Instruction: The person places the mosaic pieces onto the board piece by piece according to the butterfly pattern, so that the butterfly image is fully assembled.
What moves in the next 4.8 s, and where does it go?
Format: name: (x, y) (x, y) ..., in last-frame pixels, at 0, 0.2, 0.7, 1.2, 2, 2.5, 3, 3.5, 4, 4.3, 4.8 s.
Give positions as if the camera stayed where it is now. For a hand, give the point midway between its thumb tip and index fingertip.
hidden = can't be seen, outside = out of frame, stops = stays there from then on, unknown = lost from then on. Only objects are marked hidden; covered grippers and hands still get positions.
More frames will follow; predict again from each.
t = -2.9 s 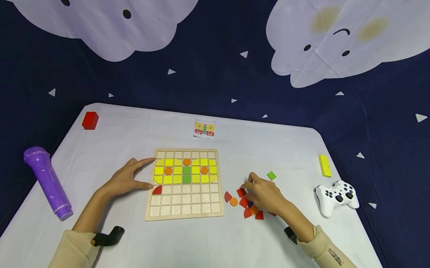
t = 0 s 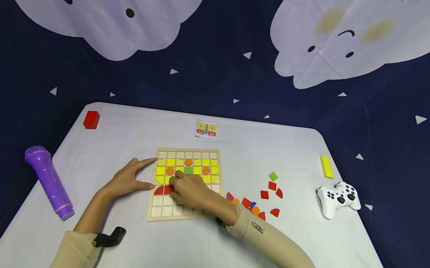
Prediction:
red square tile: (246, 203) (246, 203) (246, 203) (246, 203) (245, 200) (220, 192) (192, 191) (180, 189) stops
right hand: (173, 191) (182, 190) (223, 192) (242, 197) (247, 202) (222, 195) (196, 193) (183, 191) (180, 191) (198, 184) (251, 178)

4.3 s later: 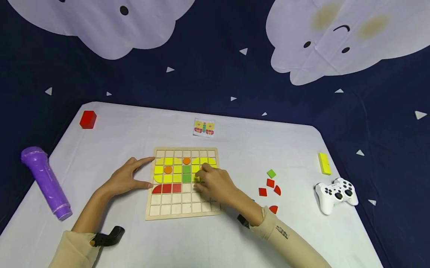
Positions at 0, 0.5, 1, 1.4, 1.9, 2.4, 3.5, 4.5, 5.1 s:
green square tile: (271, 173) (271, 173) (271, 173) (270, 173) (243, 175) (215, 181) (187, 187) stops
right hand: (196, 183) (249, 175) (275, 176) (274, 176) (248, 178) (218, 183) (190, 189) (239, 186) (265, 193)

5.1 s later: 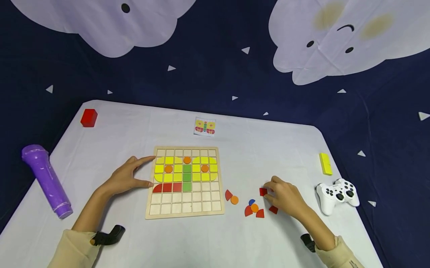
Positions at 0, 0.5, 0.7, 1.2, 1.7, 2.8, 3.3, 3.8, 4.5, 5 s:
red square tile: (263, 192) (260, 191) (254, 189) (231, 189) (208, 189) (197, 187) stops
red square tile: (272, 185) (272, 185) (272, 185) (272, 185) (272, 185) (272, 185) (272, 185) (272, 184) (268, 183) (239, 182)
right hand: (266, 194) (263, 194) (258, 192) (234, 191) (211, 191) (201, 188) (242, 184) (272, 187) (270, 185) (241, 184)

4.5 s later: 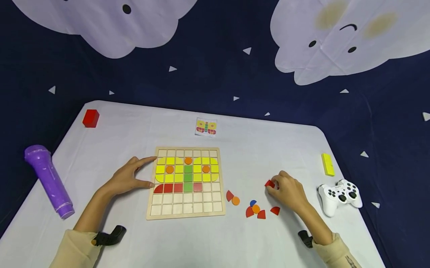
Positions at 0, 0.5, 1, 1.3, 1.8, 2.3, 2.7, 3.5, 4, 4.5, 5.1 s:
red square tile: (269, 184) (241, 183) (213, 186) (208, 186) stops
red quarter-circle tile: (280, 192) (280, 192) (280, 192) (280, 192) (280, 192) (280, 192) (280, 191) (280, 190) (267, 185) (238, 183) (217, 186)
right hand: (271, 186) (242, 184) (214, 188) (208, 188) (207, 188) (242, 186) (269, 190) (281, 192) (268, 187) (238, 185) (216, 188)

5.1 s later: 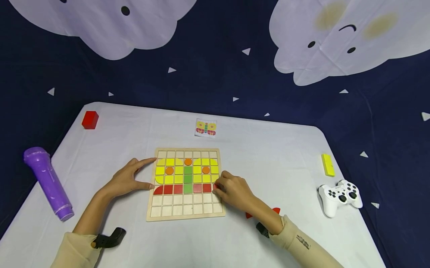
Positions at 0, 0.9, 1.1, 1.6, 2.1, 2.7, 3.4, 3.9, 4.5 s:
red quarter-circle tile: (229, 197) (229, 197) (229, 197) (230, 196) (219, 193) (181, 198) (156, 201) stops
right hand: (216, 189) (222, 188) (228, 194) (233, 200) (223, 197) (184, 199) (161, 201) (160, 199) (190, 202)

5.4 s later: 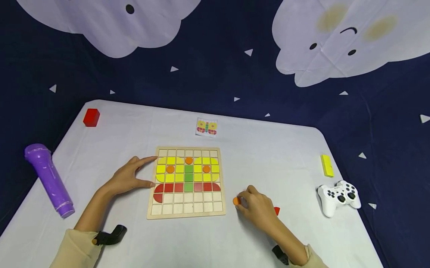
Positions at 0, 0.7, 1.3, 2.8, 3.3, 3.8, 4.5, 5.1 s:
orange round tile: (236, 201) (226, 195) (181, 197) (169, 198) stops
right hand: (238, 203) (228, 198) (184, 199) (214, 205) (248, 215) (251, 217) (248, 216) (248, 216)

